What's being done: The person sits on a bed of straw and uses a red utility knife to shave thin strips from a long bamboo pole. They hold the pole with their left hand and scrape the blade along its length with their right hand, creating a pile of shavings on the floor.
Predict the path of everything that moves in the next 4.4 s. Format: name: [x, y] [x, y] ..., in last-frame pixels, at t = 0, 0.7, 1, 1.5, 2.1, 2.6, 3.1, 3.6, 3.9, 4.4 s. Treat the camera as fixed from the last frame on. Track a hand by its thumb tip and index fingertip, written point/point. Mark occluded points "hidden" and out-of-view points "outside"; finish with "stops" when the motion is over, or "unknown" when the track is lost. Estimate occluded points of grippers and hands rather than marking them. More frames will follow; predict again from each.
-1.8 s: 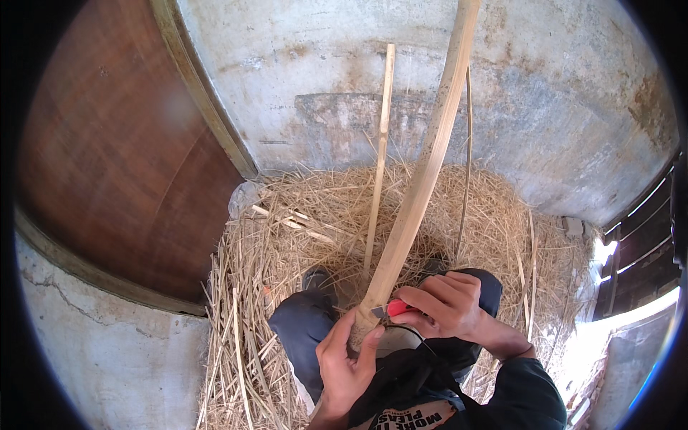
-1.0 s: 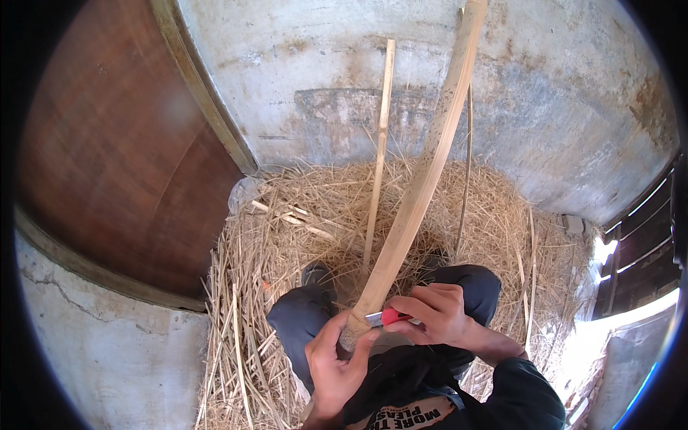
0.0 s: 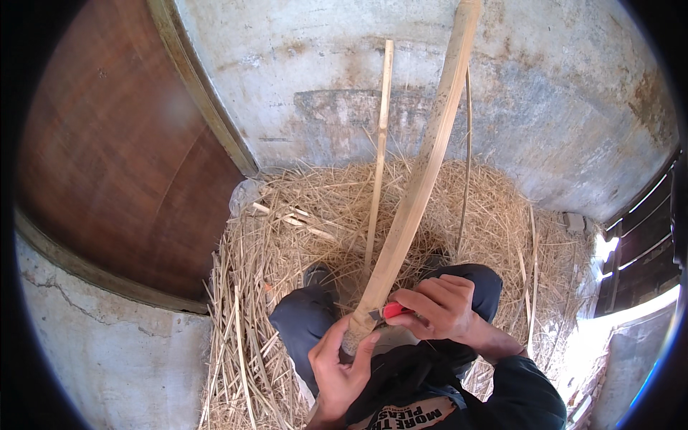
long wide bamboo strip: [423, 181] [428, 219] [415, 219] [381, 214] [393, 181] [411, 182] [408, 182] [410, 183] [441, 192] [401, 190]
red utility knife: [396, 310] [473, 168] [469, 122] [472, 155] [391, 308] [388, 315] [388, 315] [389, 314] [472, 205] [399, 316]
left hand: [373, 334]/[358, 315] [372, 359]/[363, 343] [362, 364]/[352, 350] [342, 361]/[343, 351] [352, 323]/[369, 314] [367, 325]/[373, 316] [365, 327]/[369, 317] [366, 331]/[370, 321] [377, 348]/[383, 340] [348, 330]/[382, 337]
right hand: [387, 318]/[397, 296] [465, 165]/[467, 159] [463, 120]/[464, 118] [467, 148]/[476, 158] [387, 318]/[391, 293] [384, 326]/[388, 301] [382, 322]/[390, 301] [381, 321]/[391, 302] [450, 224]/[453, 216] [392, 324]/[399, 301]

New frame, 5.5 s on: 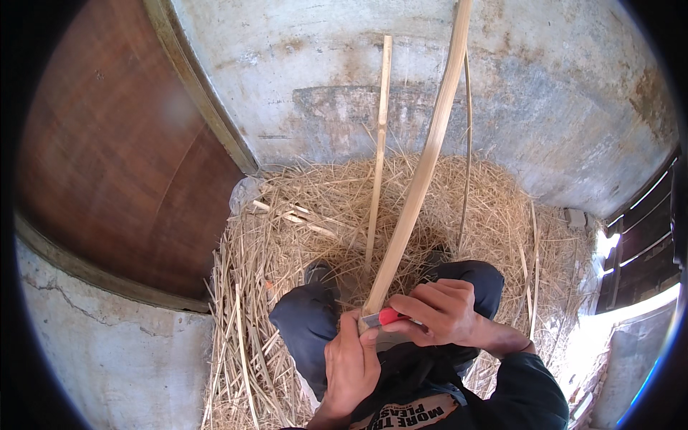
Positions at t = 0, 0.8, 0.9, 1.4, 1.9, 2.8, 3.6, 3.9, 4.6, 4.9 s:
long wide bamboo strip: [421, 181] [418, 178] [417, 178] [415, 178] [424, 201] [412, 178] [411, 177] [436, 188] [447, 188] [432, 183]
red utility knife: [390, 316] [391, 312] [389, 312] [390, 309] [496, 197] [389, 316] [392, 309] [448, 242] [452, 243] [449, 252]
left hand: [372, 326]/[364, 313] [371, 328]/[362, 319] [371, 329]/[362, 319] [368, 333]/[360, 324] [370, 347]/[364, 343] [363, 325]/[373, 328] [364, 329]/[374, 334] [374, 345]/[383, 351] [367, 334]/[390, 344] [363, 330]/[388, 342]
right hand: [386, 324]/[393, 301] [383, 318]/[395, 298] [382, 318]/[395, 298] [382, 315]/[395, 293] [479, 198]/[481, 190] [385, 327]/[390, 302] [384, 317]/[394, 295] [429, 249]/[445, 230] [439, 251]/[442, 238] [434, 263]/[436, 246]

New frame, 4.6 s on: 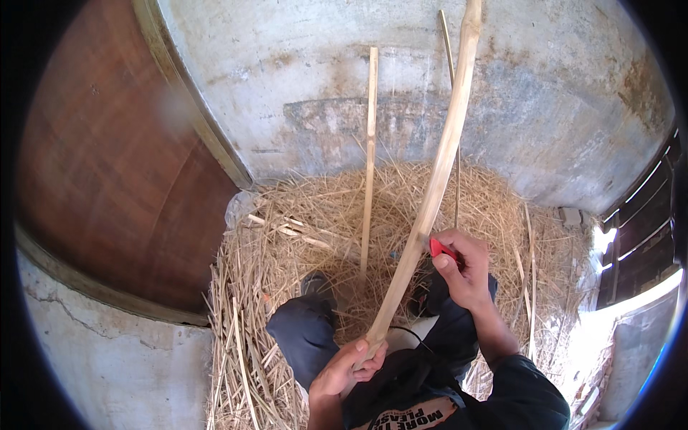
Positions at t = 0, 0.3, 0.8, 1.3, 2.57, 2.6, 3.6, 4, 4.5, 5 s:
long wide bamboo strip: [434, 196] [420, 192] [412, 193] [414, 190] [418, 192] [418, 191] [428, 220] [405, 193] [419, 197] [428, 192]
red utility knife: [440, 249] [437, 259] [418, 285] [393, 309] [396, 306] [397, 305] [479, 175] [436, 250] [431, 247] [444, 244]
left hand: [361, 342]/[385, 351] [357, 338]/[383, 349] [358, 331]/[381, 345] [368, 329]/[377, 336] [372, 334]/[370, 335] [372, 335]/[370, 335] [372, 363]/[379, 363] [349, 332]/[374, 356] [346, 316]/[378, 306] [386, 332]/[380, 328]
right hand: [427, 259]/[430, 245] [422, 270]/[424, 253] [404, 299]/[413, 274] [385, 319]/[394, 295] [388, 312]/[401, 291] [389, 312]/[402, 291] [476, 177]/[468, 175] [410, 260]/[403, 237] [403, 260]/[394, 248] [423, 251]/[421, 231]

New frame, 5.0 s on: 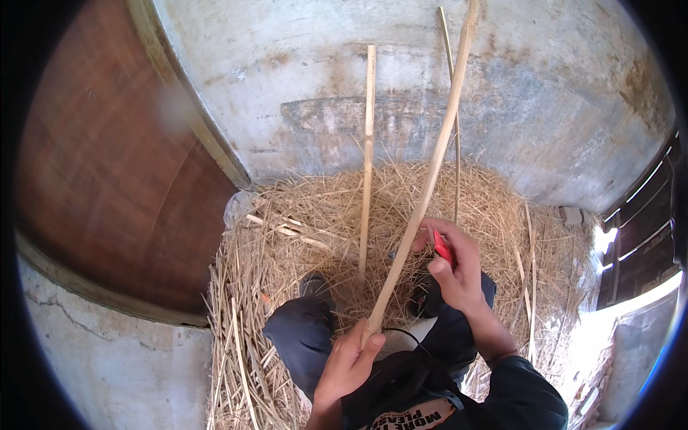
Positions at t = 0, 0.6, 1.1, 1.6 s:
long wide bamboo strip: [427, 193] [419, 186] [409, 186] [439, 200]
red utility knife: [442, 248] [390, 319] [386, 314] [464, 235]
left hand: [383, 336]/[377, 332] [379, 330]/[363, 327] [373, 326]/[356, 328] [379, 343]/[367, 342]
right hand: [419, 256]/[418, 235] [384, 329]/[390, 304] [378, 324]/[390, 300] [443, 242]/[451, 227]

